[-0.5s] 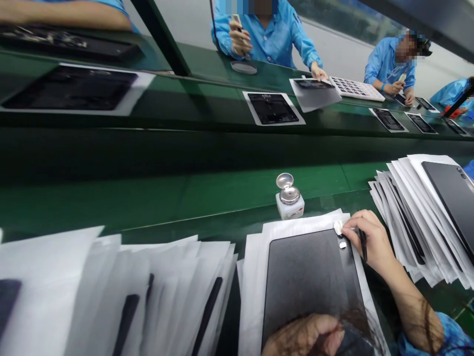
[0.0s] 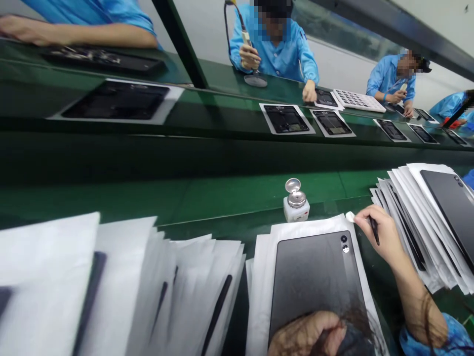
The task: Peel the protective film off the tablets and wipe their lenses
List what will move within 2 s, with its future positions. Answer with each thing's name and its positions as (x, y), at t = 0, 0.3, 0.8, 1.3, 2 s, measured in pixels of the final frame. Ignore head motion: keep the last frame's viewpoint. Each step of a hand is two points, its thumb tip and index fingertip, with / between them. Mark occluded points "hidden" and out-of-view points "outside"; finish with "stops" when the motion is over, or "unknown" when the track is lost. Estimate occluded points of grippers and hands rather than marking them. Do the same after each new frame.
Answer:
black tweezers: (373, 228) (319, 195) (380, 242) (378, 271) (380, 272)
white wiping cloth: (350, 217) (298, 181) (302, 197) stops
right hand: (358, 217)/(358, 225) (302, 184)/(302, 193) (376, 231)/(358, 243) (368, 293)/(370, 284) (361, 292)/(371, 287)

